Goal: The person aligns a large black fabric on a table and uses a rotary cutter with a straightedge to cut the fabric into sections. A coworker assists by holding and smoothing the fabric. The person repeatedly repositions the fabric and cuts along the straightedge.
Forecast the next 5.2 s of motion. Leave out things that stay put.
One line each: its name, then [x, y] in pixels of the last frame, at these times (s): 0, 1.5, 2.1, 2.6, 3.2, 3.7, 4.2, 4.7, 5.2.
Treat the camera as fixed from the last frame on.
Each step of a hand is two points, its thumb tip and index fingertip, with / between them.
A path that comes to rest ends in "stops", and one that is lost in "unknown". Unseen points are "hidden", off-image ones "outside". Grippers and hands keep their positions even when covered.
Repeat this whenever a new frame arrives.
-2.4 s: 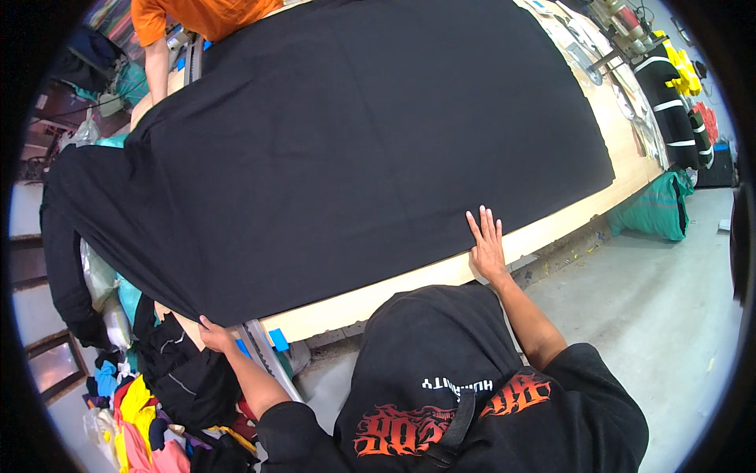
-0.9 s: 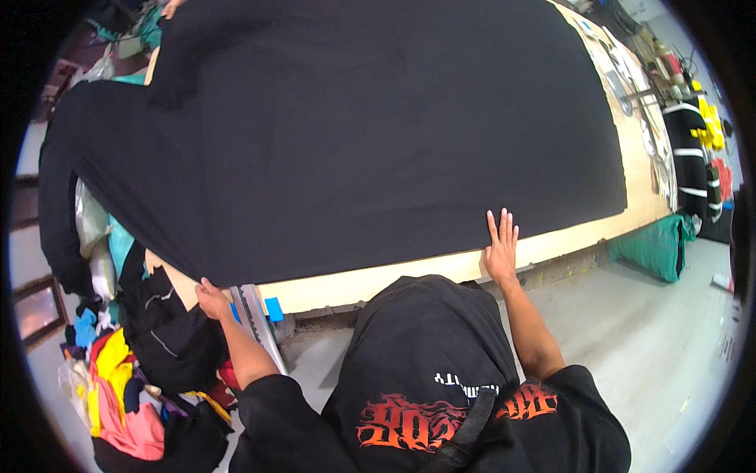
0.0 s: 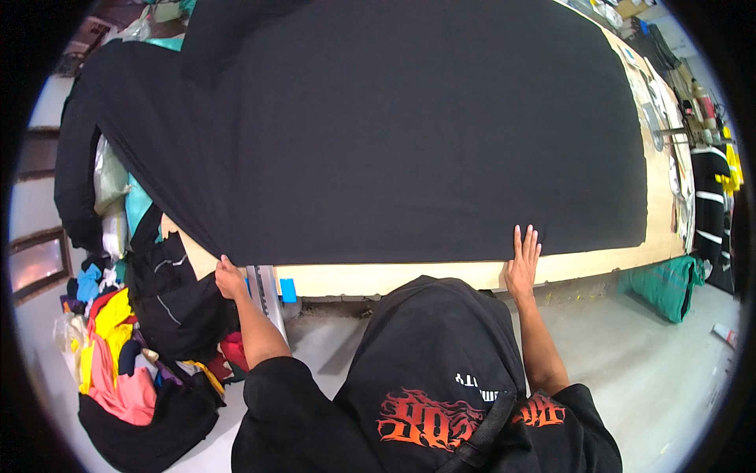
large black fabric: [390, 136] [437, 127] [374, 112] [361, 126] [310, 131] [317, 129] [299, 143] stops
electric rotary cutter with blue handle: hidden hidden hidden hidden [213, 11] [213, 11] [213, 11] [233, 279] [239, 245]
left hand: [224, 255]/[227, 265] [230, 245]/[233, 258] [234, 252]/[230, 259] [238, 251]/[235, 258] [245, 252]/[247, 259] [240, 252]/[244, 256] [236, 261]/[240, 258] [240, 329]/[244, 308] [226, 285]/[244, 276]
right hand: [516, 260]/[519, 225] [517, 249]/[522, 225] [537, 227]/[553, 220] [532, 223]/[546, 214] [369, 239]/[368, 215] [376, 250]/[373, 225] [379, 252]/[374, 226] [379, 255]/[374, 229] [374, 257]/[372, 230]

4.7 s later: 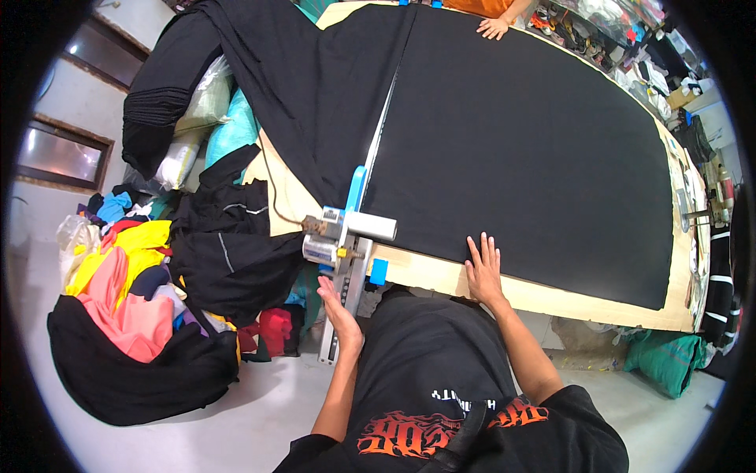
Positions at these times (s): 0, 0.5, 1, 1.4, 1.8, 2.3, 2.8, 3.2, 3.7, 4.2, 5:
large black fabric: [449, 136] [452, 136] [313, 98] [313, 98] [313, 98] [313, 98] [327, 66] [607, 96] [593, 159] [665, 214] [646, 213]
electric rotary cutter with blue handle: [339, 236] [348, 210] outside stops
long metal straightedge rail: [351, 284] [351, 284] [351, 284] [362, 190] [372, 160] [505, 228] stops
left hand: [319, 292]/[320, 277] [324, 242]/[332, 245] [510, 191]/[520, 174] [324, 297]/[326, 296] [318, 318]/[329, 336] [320, 251]/[313, 247] [295, 143]/[307, 139] [544, 197]/[544, 224] [644, 316]/[632, 318] [592, 198]/[585, 208] [592, 250]/[586, 255]
right hand: [469, 263]/[472, 238] [465, 263]/[470, 238] [476, 260]/[474, 242] [479, 202]/[484, 187] [392, 218]/[396, 193] [431, 245]/[426, 228] [579, 334]/[584, 327] [624, 283]/[616, 274] [665, 285]/[652, 281] [668, 297]/[666, 294] [664, 298]/[664, 295]

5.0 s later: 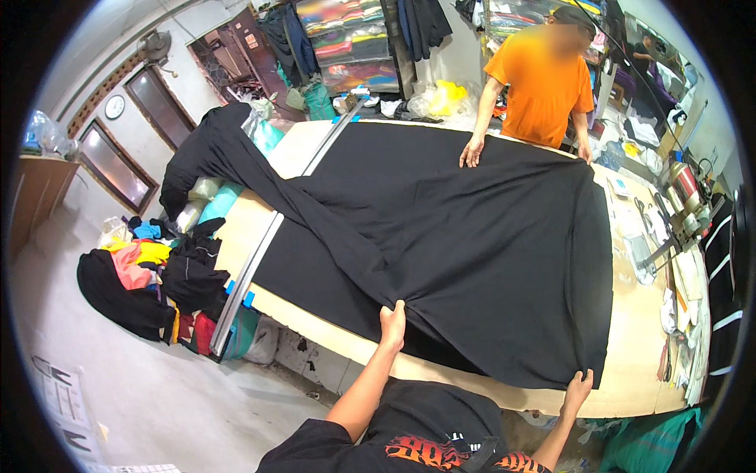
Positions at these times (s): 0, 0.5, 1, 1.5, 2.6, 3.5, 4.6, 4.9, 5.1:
large black fabric: [461, 254] [530, 258] [526, 258] [553, 272] [503, 278] [508, 274] [516, 274] [521, 265] [522, 266]
left hand: [400, 301]/[401, 309] [382, 260]/[378, 262] [360, 274]/[356, 276] [337, 274]/[333, 267] [337, 314]/[338, 318] [339, 317]/[345, 329] [337, 315]/[342, 326] stops
right hand: [579, 372]/[587, 369] [603, 367]/[601, 366] [578, 370]/[575, 373] [598, 371]/[604, 367] [585, 381]/[585, 386] [590, 380]/[595, 380] [545, 333]/[553, 316] [582, 324]/[593, 314] [599, 344]/[611, 342]

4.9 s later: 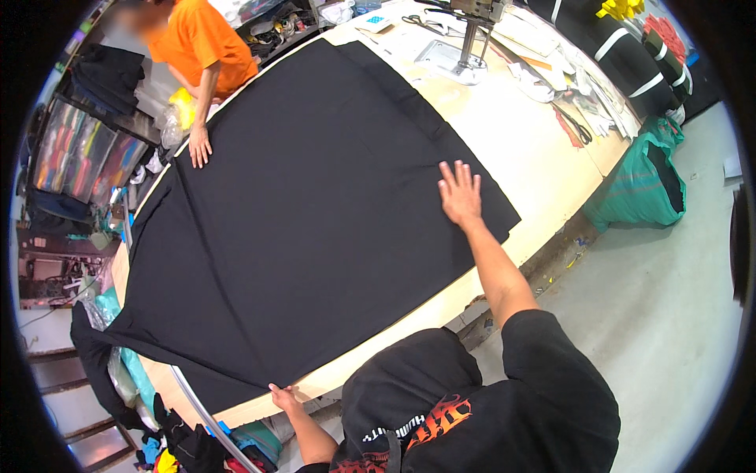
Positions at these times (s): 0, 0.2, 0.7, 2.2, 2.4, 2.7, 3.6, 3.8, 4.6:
large black fabric: [313, 219] [314, 220] [280, 273] [190, 304] [193, 305] [196, 312] [199, 318] [198, 321] [196, 327]
left hand: [266, 381]/[278, 380] [268, 380]/[278, 379] [278, 378]/[289, 384] [172, 351]/[173, 348] [162, 368]/[160, 361] [155, 391]/[149, 383] [209, 404]/[209, 404] [215, 398]/[215, 397] [186, 428]/[183, 424]
right hand: [443, 183]/[446, 163] [480, 184]/[492, 169] [453, 244]/[461, 224] [304, 377]/[285, 358] stops

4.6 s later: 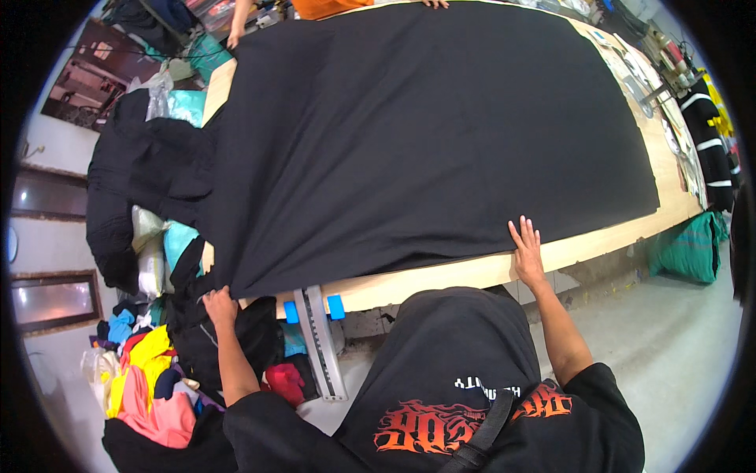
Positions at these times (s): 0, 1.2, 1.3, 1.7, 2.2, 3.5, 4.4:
large black fabric: [408, 142] [418, 152] [418, 152] [417, 152] [426, 152] [450, 141] [343, 160]
left hand: [228, 300]/[227, 293] [253, 273]/[259, 289] [254, 274]/[259, 291] [254, 277]/[255, 291] [253, 280]/[254, 294] unknown
right hand: [521, 249]/[511, 221] [522, 252]/[511, 224] [522, 253]/[511, 225] [523, 253]/[512, 224] [518, 251]/[510, 223] [511, 251]/[506, 223] [503, 306]/[503, 305]

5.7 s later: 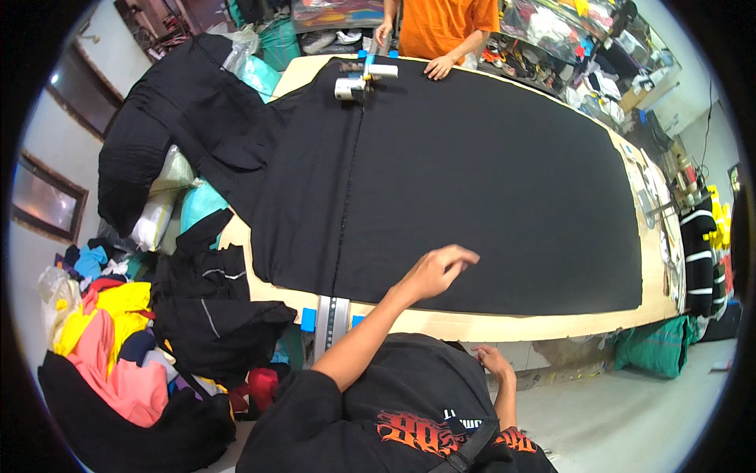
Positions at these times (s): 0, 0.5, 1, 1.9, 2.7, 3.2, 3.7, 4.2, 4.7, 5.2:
large black fabric: [425, 183] [425, 183] [425, 183] [323, 152] [513, 176] [622, 229] [620, 216] [620, 223] [625, 203] [561, 187]
long metal straightedge rail: [332, 322] [331, 335] [343, 208] [441, 225] stops
left hand: [455, 261]/[467, 257] [308, 363]/[310, 370] [299, 379]/[306, 390] [278, 219]/[282, 209] [616, 304]/[606, 307] [535, 225]/[526, 223] [608, 286]/[597, 306] [583, 270]/[572, 276] [591, 243]/[583, 241] [644, 301]/[640, 303]
right hand: [480, 351]/[473, 348] [494, 251]/[504, 243] [347, 322]/[339, 307] [550, 366]/[545, 362] [637, 275]/[621, 274] [633, 305]/[626, 315] [638, 285]/[634, 293] [644, 286]/[639, 287] [651, 282]/[646, 281] [665, 265]/[659, 262]

